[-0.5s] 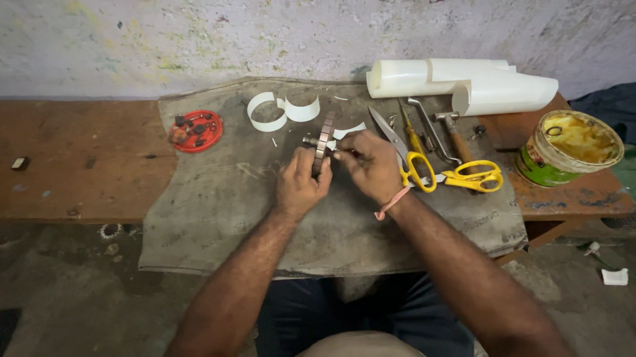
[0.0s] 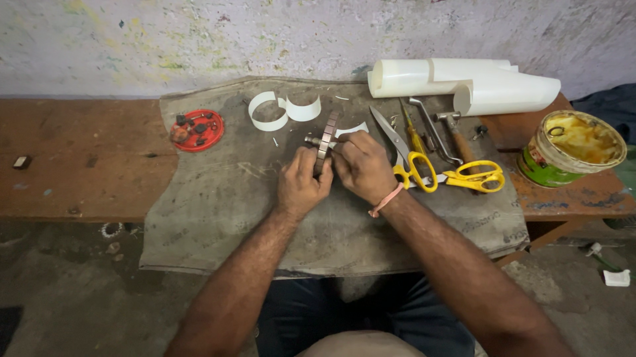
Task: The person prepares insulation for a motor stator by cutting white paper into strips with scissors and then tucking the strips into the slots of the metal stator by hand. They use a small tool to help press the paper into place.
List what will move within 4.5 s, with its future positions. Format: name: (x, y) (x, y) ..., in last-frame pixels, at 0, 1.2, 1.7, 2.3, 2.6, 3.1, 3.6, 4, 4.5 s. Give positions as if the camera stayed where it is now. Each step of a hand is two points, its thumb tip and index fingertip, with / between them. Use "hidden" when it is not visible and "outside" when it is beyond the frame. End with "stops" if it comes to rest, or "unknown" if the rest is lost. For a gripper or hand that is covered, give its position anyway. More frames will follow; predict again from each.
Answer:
round metal motor stator with shaft: (325, 143) (328, 143) (330, 146) (349, 148) stops
left hand: (328, 162)/(317, 157) (329, 163)/(317, 155) (331, 164)/(322, 155) (350, 177)/(338, 157) (333, 162)/(333, 147) (348, 147)/(342, 145) (347, 151)/(346, 144) (348, 145)/(346, 145) (348, 144)/(346, 150)
right hand: (335, 157)/(337, 149) (339, 152)/(342, 147) (337, 151)/(342, 145) (350, 173)/(355, 125) (353, 175)/(360, 129) stops

